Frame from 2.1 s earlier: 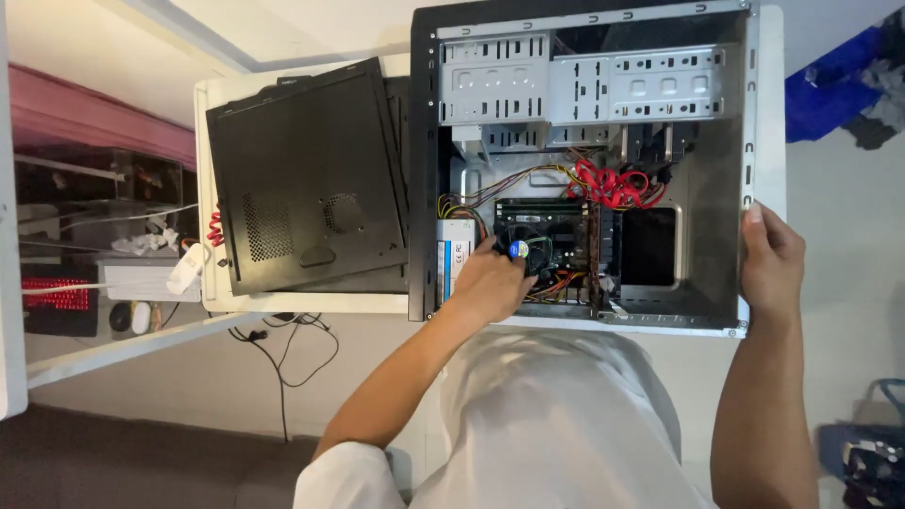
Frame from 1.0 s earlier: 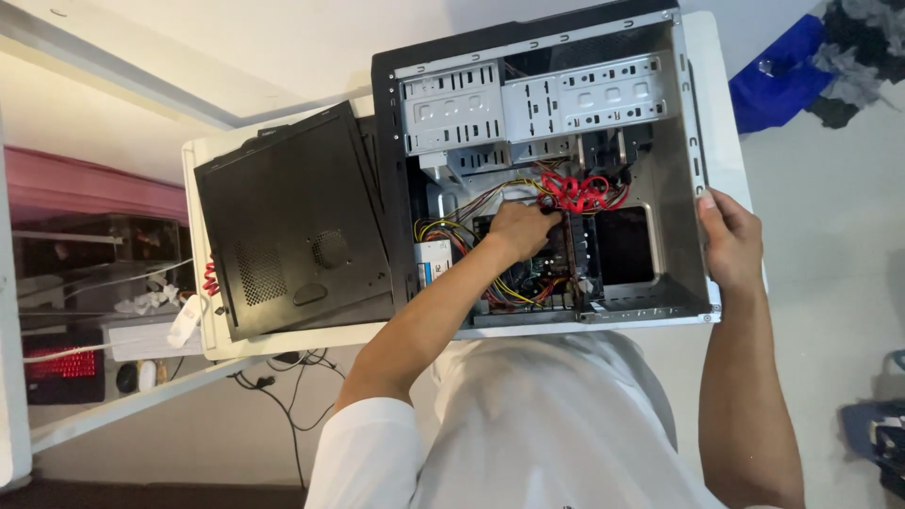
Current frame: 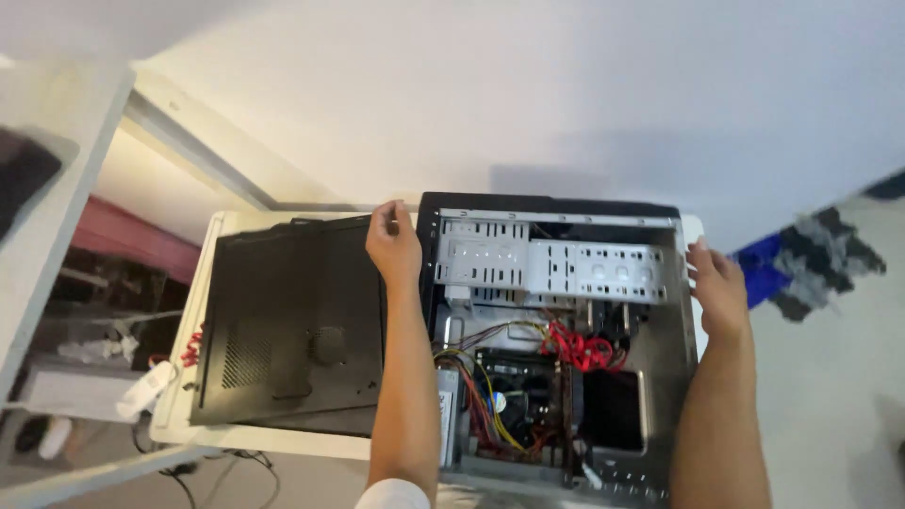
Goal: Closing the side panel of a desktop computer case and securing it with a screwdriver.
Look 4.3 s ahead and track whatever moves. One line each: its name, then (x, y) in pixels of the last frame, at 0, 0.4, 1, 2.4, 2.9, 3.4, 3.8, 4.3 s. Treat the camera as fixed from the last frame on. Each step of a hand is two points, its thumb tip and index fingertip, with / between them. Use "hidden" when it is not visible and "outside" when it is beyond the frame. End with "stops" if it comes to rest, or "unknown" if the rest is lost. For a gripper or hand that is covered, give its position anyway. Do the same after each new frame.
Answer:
black desktop computer case: (557, 351) (552, 311) (562, 316) (568, 323) (565, 312) (565, 314) (568, 321) (570, 325)
bundle of red cables: (581, 349) (581, 349) (581, 349) (581, 349) (581, 349) (588, 343) (593, 338) (599, 343)
left hand: (396, 206)/(402, 205) (441, 203)/(431, 202) (455, 225)/(408, 208) (454, 215)/(423, 207) (452, 218)/(423, 214) stops
right hand: (701, 239)/(687, 247) (668, 230)/(684, 272) (669, 243)/(691, 283) (676, 252)/(680, 258) (604, 281)/(619, 304) (531, 320)/(532, 309) (531, 327)/(528, 305) (552, 342)/(529, 311)

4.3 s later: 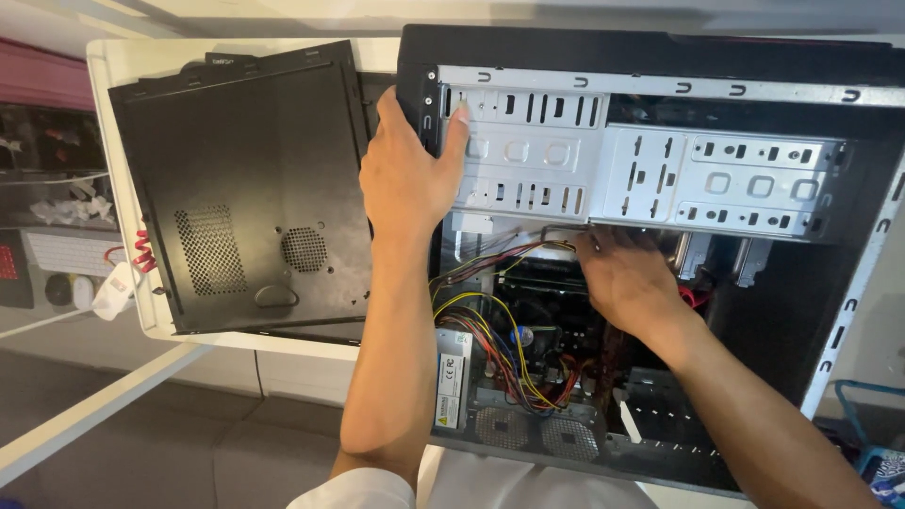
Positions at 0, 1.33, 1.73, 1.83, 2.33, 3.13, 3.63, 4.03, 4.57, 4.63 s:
black desktop computer case: (633, 263) (631, 244) (624, 274) stops
bundle of red cables: (670, 286) (651, 296) stops
bundle of multicoloured power wires: (492, 339) (490, 344) (490, 346) (492, 363) (488, 366) (482, 323) (480, 320) (478, 308) (491, 334) (493, 338)
left hand: (459, 112)/(401, 99) (455, 118)/(421, 101) (534, 246)/(539, 253) (576, 338)/(569, 331) (496, 380)/(479, 342) (476, 353)/(517, 306) (510, 365)/(503, 366) (516, 359)/(509, 368) (496, 340)/(505, 331) (490, 337)/(506, 315)
right hand: (602, 283)/(574, 232) (489, 383)/(487, 386) (490, 395)/(490, 386) (489, 395)/(483, 380) (514, 417)/(528, 379) (505, 382)/(520, 303) (550, 395)/(536, 306) (548, 388)/(537, 304) (542, 375)/(531, 302) (542, 375)/(528, 302)

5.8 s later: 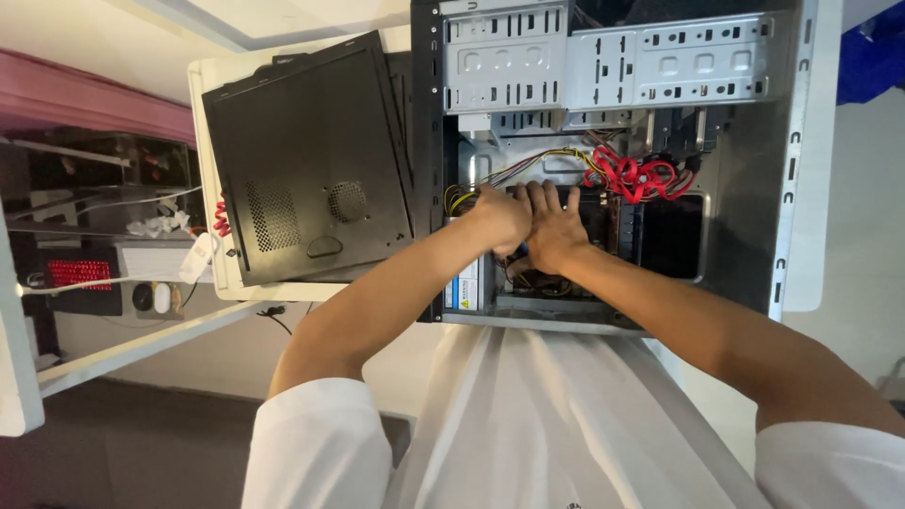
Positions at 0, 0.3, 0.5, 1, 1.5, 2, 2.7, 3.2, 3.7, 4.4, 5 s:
left hand: (490, 247)/(517, 200) (496, 234)/(513, 196) (506, 236)/(516, 203) (509, 219)/(514, 214) (512, 262)/(522, 259) (550, 304)/(537, 282) (565, 280)/(546, 251) (569, 184)/(565, 172) (614, 199)/(603, 157) (599, 206)/(627, 166) (596, 191)/(615, 178)
right hand: (516, 269)/(520, 189) (509, 274)/(519, 193) (506, 272)/(518, 201) (509, 269)/(522, 196) (727, 218)/(721, 229) (765, 229)/(755, 254) (766, 227)/(755, 252) (758, 230)/(754, 264) (761, 231)/(752, 260) (644, 208)/(653, 174) (649, 208)/(657, 185)

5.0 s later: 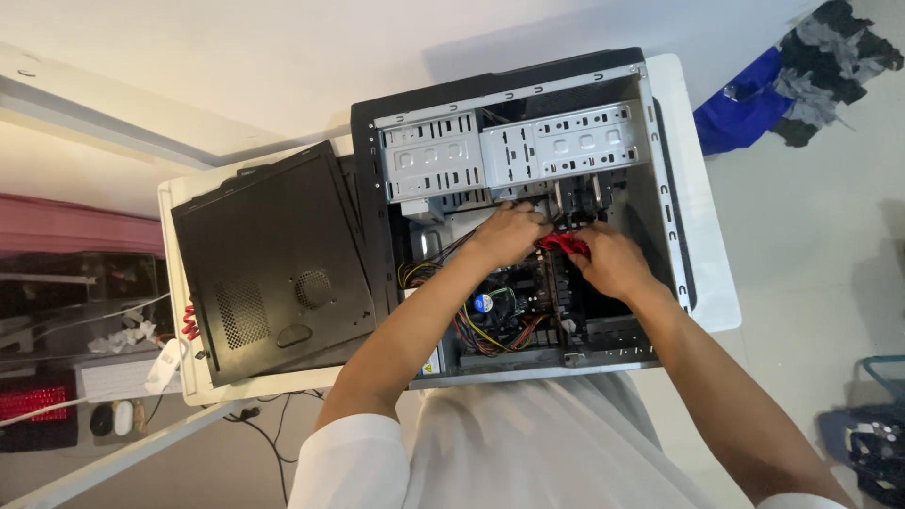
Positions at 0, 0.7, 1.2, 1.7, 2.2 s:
left hand: (532, 248)/(545, 235) (536, 243)/(540, 237) (567, 246)/(550, 225) (562, 228)/(546, 206) (490, 269)/(489, 235)
right hand: (573, 256)/(576, 236) (586, 260)/(577, 251) (586, 250)/(584, 254) (577, 257)/(581, 248) (583, 279)/(594, 254)

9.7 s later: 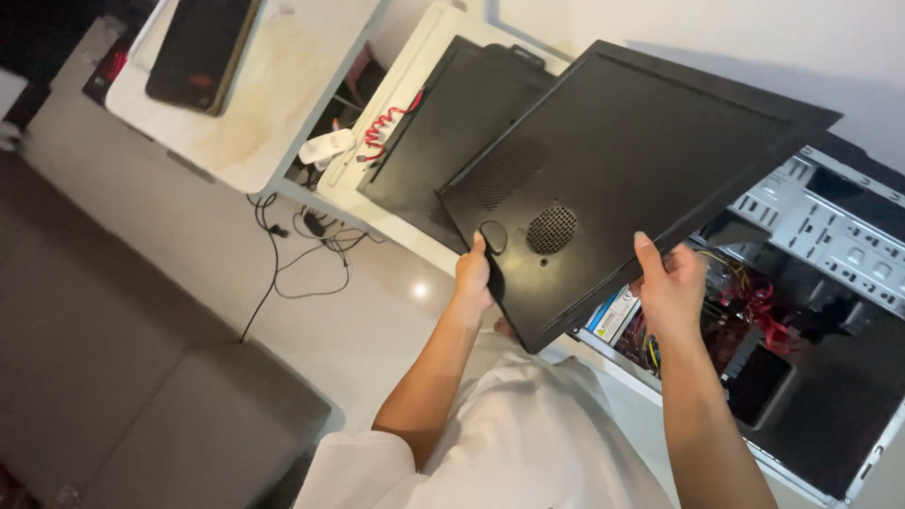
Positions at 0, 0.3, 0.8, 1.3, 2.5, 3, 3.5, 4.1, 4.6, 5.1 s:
black vented side panel: (622, 184) (632, 189) (673, 187) (708, 245) outside (832, 351) (882, 306) (802, 332) (773, 332) (758, 308)
left hand: (480, 229)/(489, 249) (474, 213)/(485, 243) (510, 232)/(516, 242) (527, 234)/(529, 235) (670, 345)/(659, 334) (637, 373)/(620, 372) (620, 349)/(619, 256) (648, 224)/(621, 232) (654, 256)/(617, 256) (644, 263)/(616, 235)
right hand: (642, 237)/(635, 253) (655, 248)/(645, 270) (674, 264)/(664, 269) (676, 375)/(652, 407) unknown

